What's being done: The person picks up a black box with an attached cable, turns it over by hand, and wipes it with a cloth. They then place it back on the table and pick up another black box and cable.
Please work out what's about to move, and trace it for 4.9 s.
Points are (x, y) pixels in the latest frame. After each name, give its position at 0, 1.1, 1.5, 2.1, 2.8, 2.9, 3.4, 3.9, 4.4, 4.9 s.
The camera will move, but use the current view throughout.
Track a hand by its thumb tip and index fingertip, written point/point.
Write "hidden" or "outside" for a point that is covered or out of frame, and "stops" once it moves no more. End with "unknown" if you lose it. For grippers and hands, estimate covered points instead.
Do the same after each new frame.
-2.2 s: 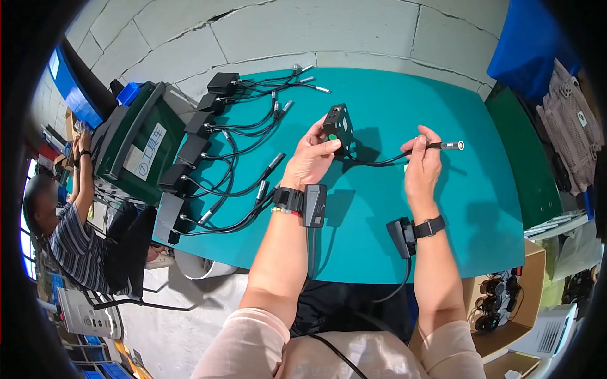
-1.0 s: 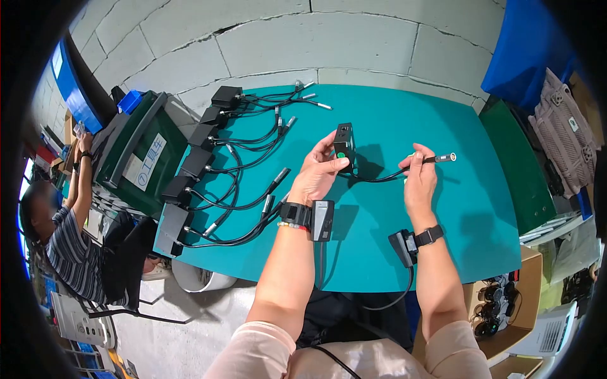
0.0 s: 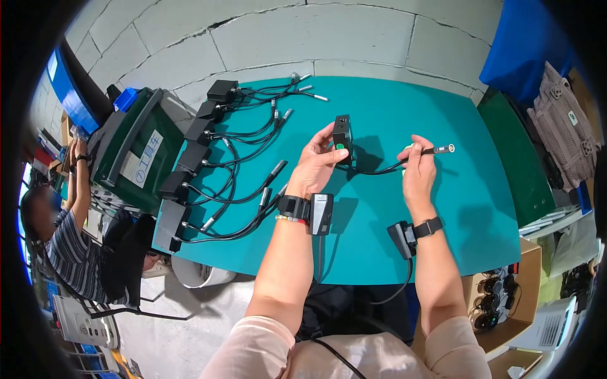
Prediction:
black box with attached cable: (343, 139) (338, 139) (337, 144) (325, 138) (349, 144) (347, 141) (339, 140) (333, 147) stops
left hand: (347, 153)/(337, 125) (344, 153)/(334, 126) (337, 150)/(334, 129) (311, 130)/(323, 132) (351, 165)/(338, 122) (350, 163)/(336, 123) (324, 132)/(331, 148) (319, 135)/(326, 144) (312, 137)/(322, 140) (312, 140)/(322, 140)

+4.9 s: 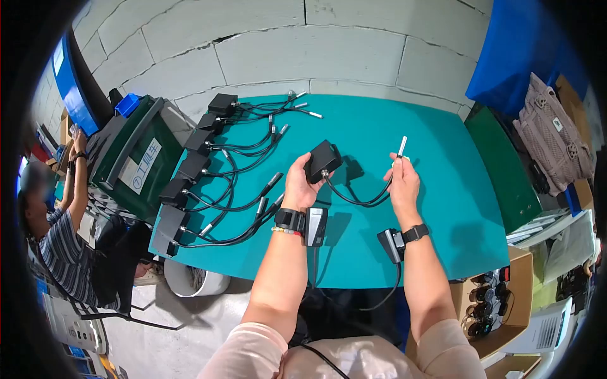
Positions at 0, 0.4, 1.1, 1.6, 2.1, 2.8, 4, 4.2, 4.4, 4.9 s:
black box with attached cable: (322, 161) (322, 161) (320, 160) (332, 157) (334, 152) (341, 155) (310, 149) (313, 148) (331, 143) (345, 154)
left hand: (308, 153)/(317, 153) (306, 156)/(312, 156) (302, 152)/(312, 152) (317, 154)/(321, 143) (314, 145)/(327, 144) (314, 146)/(330, 140) (292, 147)/(304, 146) (289, 147)/(306, 145) (304, 147)/(315, 143) (319, 156)/(338, 146)
right hand: (399, 159)/(391, 157) (397, 159)/(389, 158) (399, 158)/(391, 156) (396, 160)/(389, 157) (401, 160)/(397, 155) (398, 158)/(401, 148) (406, 156)/(401, 156) (409, 155)/(405, 154) (411, 155)/(405, 153) (400, 161)/(393, 160)

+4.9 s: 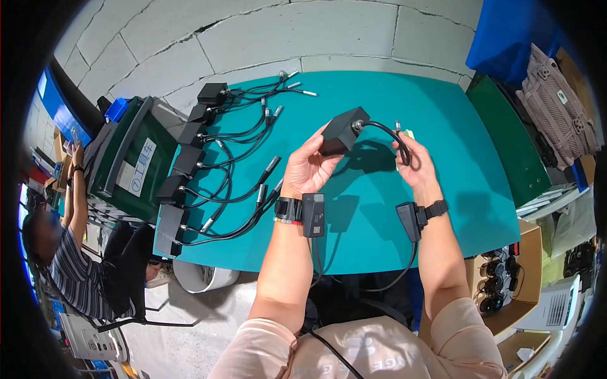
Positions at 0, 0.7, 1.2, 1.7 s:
black box with attached cable: (343, 132) (326, 129) (329, 129) (341, 131)
left hand: (316, 136)/(336, 124) (301, 122)/(338, 145) (307, 122)/(342, 145) (315, 122)/(347, 149)
right hand: (403, 135)/(395, 134) (421, 124)/(411, 120) (420, 127)/(405, 117) (389, 159)/(371, 150)

